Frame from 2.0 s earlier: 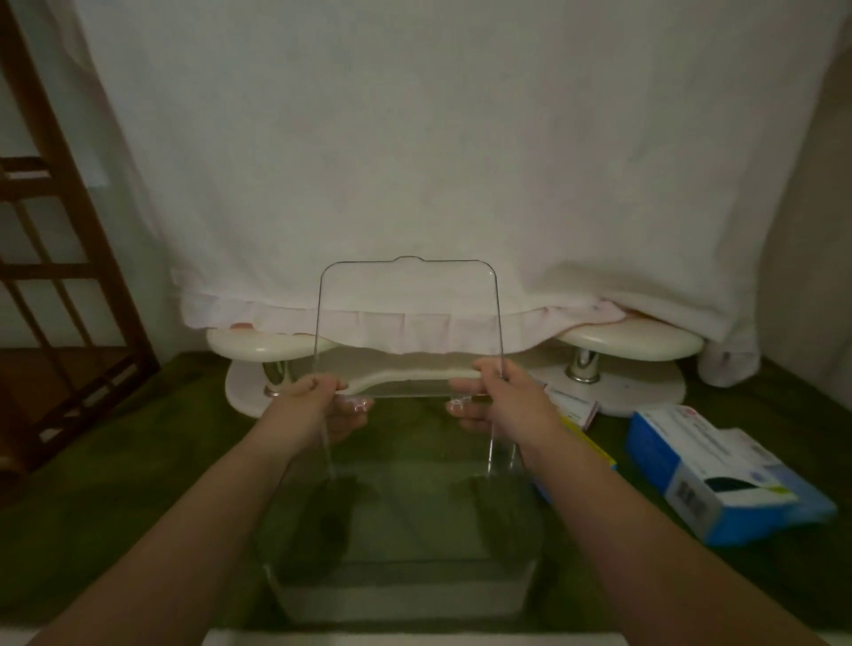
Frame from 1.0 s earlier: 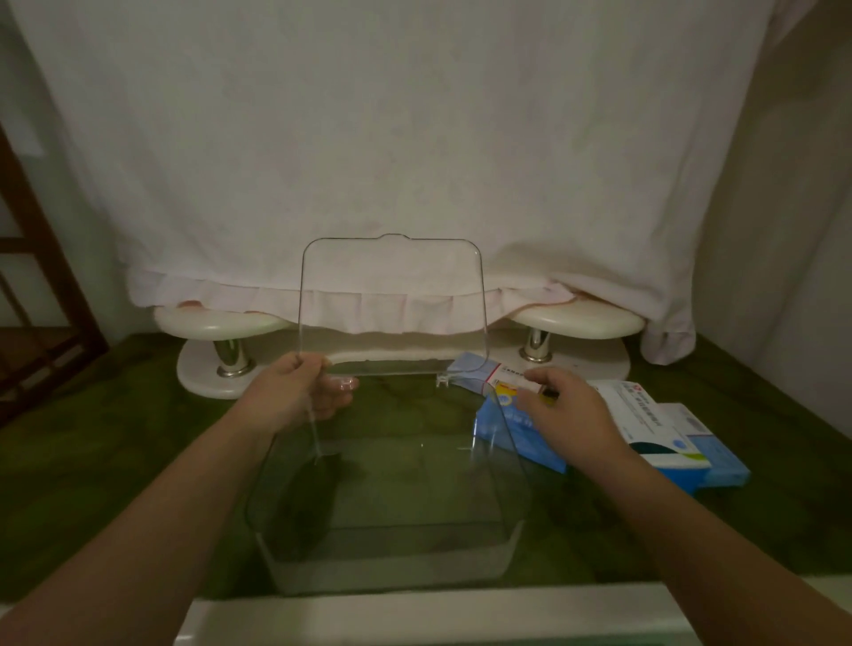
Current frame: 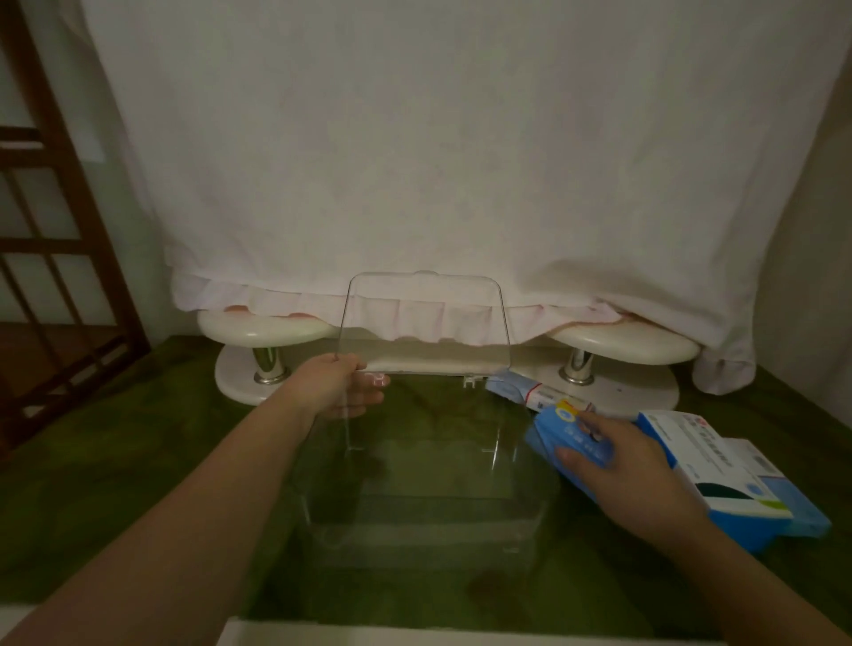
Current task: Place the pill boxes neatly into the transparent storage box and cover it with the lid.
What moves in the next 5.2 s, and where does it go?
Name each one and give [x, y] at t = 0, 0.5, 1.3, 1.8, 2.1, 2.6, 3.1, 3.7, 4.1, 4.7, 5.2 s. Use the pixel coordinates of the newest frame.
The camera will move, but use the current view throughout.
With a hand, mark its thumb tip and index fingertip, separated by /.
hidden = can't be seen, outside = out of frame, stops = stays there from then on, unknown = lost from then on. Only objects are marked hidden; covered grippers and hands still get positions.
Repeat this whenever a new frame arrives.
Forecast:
blue and yellow medicine box: [572, 444] [542, 380] [399, 442] [393, 453] stops
white and pale lavender medicine box: [537, 396] [537, 396] [537, 396] [537, 396] [537, 396] [537, 396] [537, 396] [537, 396] [534, 400] [535, 410] [592, 391]
left hand: [359, 361]/[367, 366] [361, 339]/[361, 311] [377, 472]/[386, 422] [385, 460]/[396, 454] [383, 460]/[388, 451] [387, 459]/[393, 448] [390, 460]/[396, 450] [391, 461]/[407, 434] [399, 464]/[412, 427] [400, 467]/[410, 427] [412, 446]/[409, 422]
right hand: [558, 445]/[578, 406] [522, 387]/[537, 334] [416, 468]/[407, 391] [398, 481]/[398, 434] [402, 475]/[395, 423] [409, 464]/[400, 434] [406, 467]/[403, 442] [565, 357]/[558, 347] [549, 414]/[558, 388] [544, 427]/[553, 404] [581, 423]/[610, 397]

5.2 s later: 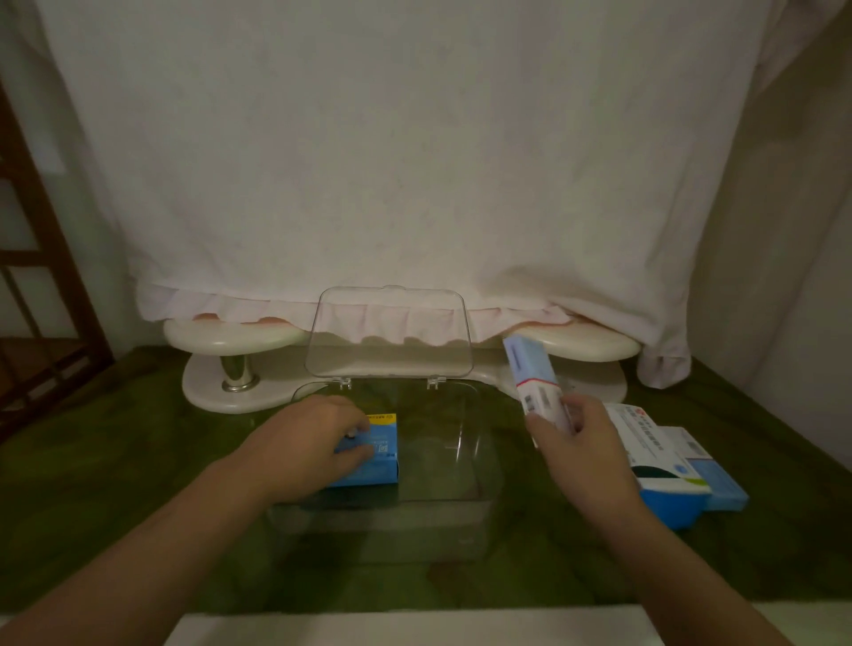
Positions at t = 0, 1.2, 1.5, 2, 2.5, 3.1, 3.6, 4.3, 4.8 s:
white and pale lavender medicine box: [538, 386] [451, 464] [458, 476] [456, 488] [459, 488] [465, 491] [469, 493] [463, 497] [463, 497]
flat light blue and white medicine box: [703, 468] [703, 468] [703, 468] [703, 468] [703, 468] [703, 468] [688, 465] [668, 462] [669, 407]
left hand: [375, 444]/[373, 422] [453, 440]/[436, 441] [451, 451]/[446, 461] [437, 460]/[424, 463] [446, 479]/[431, 473] [448, 477]/[434, 473] [449, 447]/[427, 460] [581, 481]/[576, 454] [571, 463]/[566, 456]
right hand: [530, 416]/[557, 392] [487, 406]/[497, 384] [491, 416]/[492, 390] [491, 417]/[492, 390] [489, 418]/[490, 391] [492, 416]/[491, 392] [659, 405]/[655, 386] [661, 461]/[674, 435] [651, 412]/[686, 379]

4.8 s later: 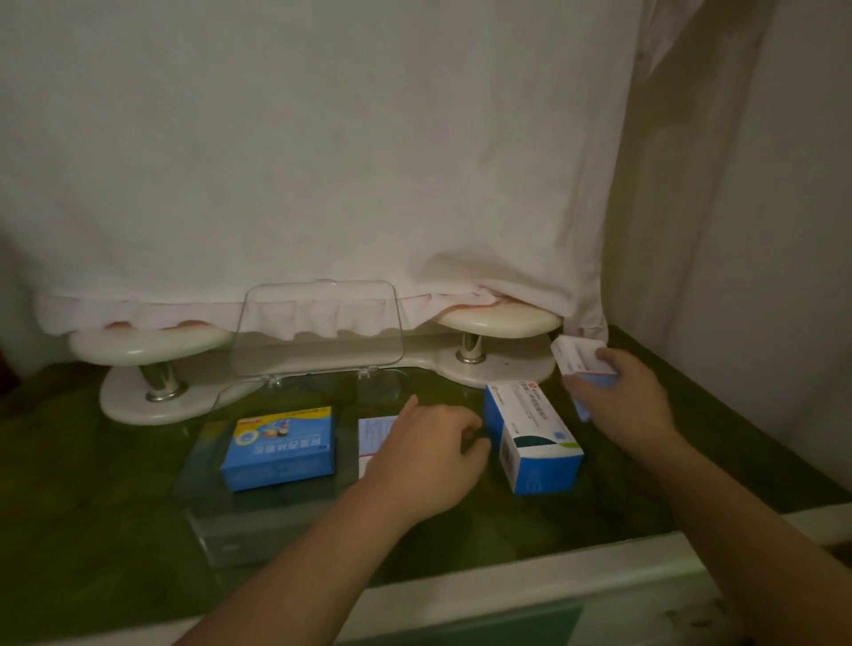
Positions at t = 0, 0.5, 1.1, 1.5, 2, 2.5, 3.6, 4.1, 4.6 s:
flat light blue and white medicine box: [586, 373] [369, 352] [315, 385] [338, 360] [336, 368] [348, 403] [383, 438] stops
left hand: [489, 432]/[488, 428] [382, 353]/[385, 339] [308, 372]/[300, 335] [314, 386]/[306, 336] [296, 378]/[310, 350] [329, 395]/[319, 408] [365, 428]/[359, 437] [368, 435]/[362, 435] [359, 417]/[352, 424]
right hand: [566, 379]/[596, 346] [366, 394]/[395, 315] [358, 373]/[370, 331] [366, 374]/[403, 313] [390, 365]/[391, 347] [386, 361]/[386, 353] [419, 400]/[417, 387] [417, 401]/[409, 396] [422, 391]/[414, 395]

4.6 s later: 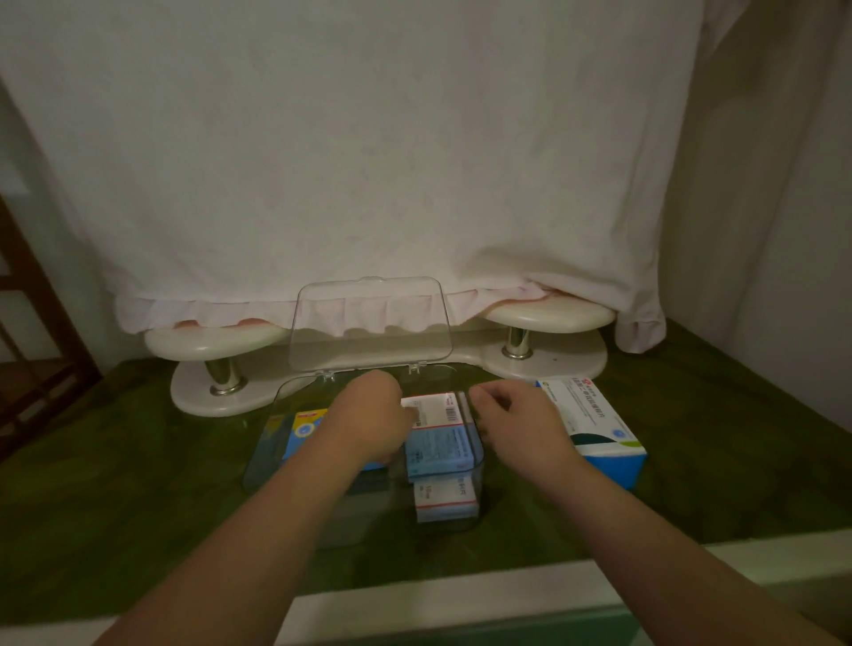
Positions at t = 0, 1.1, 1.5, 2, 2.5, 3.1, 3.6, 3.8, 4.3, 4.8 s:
flat light blue and white medicine box: [437, 434] [423, 458] stops
large white and blue medicine box: [592, 426] [569, 386] [446, 366] [299, 390] [320, 424] [336, 457] [335, 479] stops
left hand: [411, 412]/[404, 419] [426, 375]/[432, 368] [437, 389]/[432, 302] [306, 394]/[303, 338] [338, 416]/[332, 373] [342, 458]/[349, 413] [328, 495]/[342, 437] [329, 501]/[341, 446] stops
right hand: [474, 387]/[466, 391] [555, 376]/[583, 339] [448, 385]/[449, 299] [336, 392]/[331, 317] [366, 428]/[357, 374] [374, 458]/[361, 400] [369, 485]/[353, 426] [369, 486]/[350, 428] [369, 450]/[369, 416] [405, 419]/[394, 403]

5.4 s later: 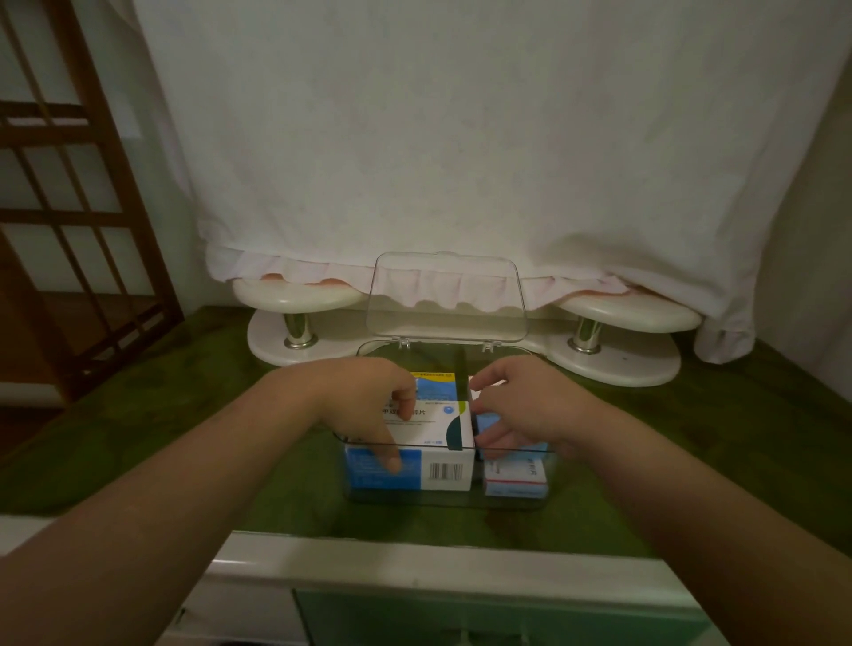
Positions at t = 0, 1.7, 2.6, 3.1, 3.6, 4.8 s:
left hand: [406, 458]/[416, 412] [366, 276]/[376, 287] [334, 231]/[364, 257] [329, 355]/[331, 323] [336, 418]/[336, 376] [353, 391]/[377, 405]
right hand: [476, 398]/[465, 384] [541, 275]/[530, 291] [585, 238]/[561, 262] [571, 368]/[572, 334] [556, 443]/[567, 387] [547, 383]/[540, 385]

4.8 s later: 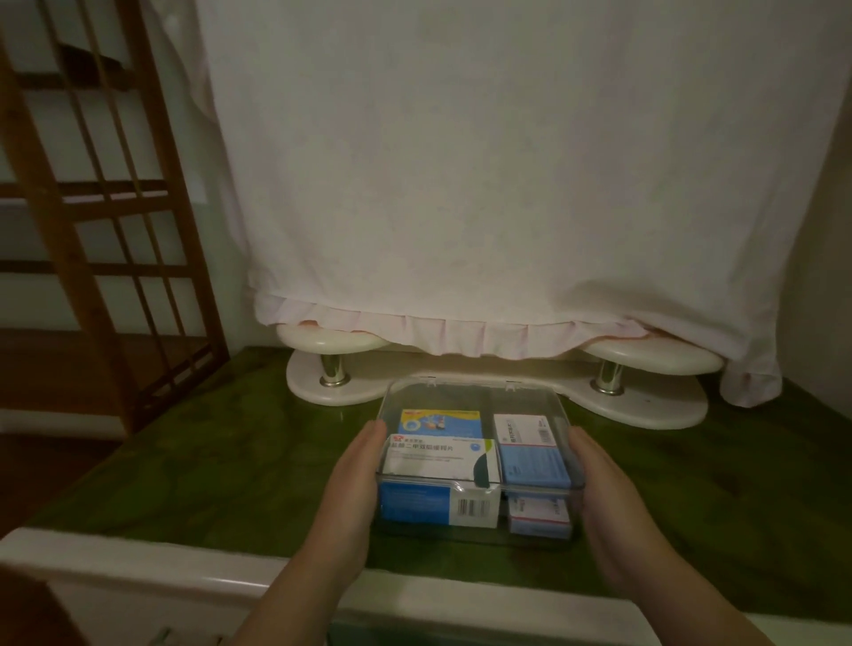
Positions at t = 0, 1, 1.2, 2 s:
transparent storage box with hinged lid: [477, 459] [267, 431] [227, 423] [223, 418]
left hand: [385, 427]/[406, 441] [175, 401]/[191, 414] [143, 391]/[157, 406] [162, 385]/[155, 415]
right hand: [566, 423]/[562, 426] [341, 405]/[335, 393] [297, 399]/[295, 385] [271, 398]/[286, 378]

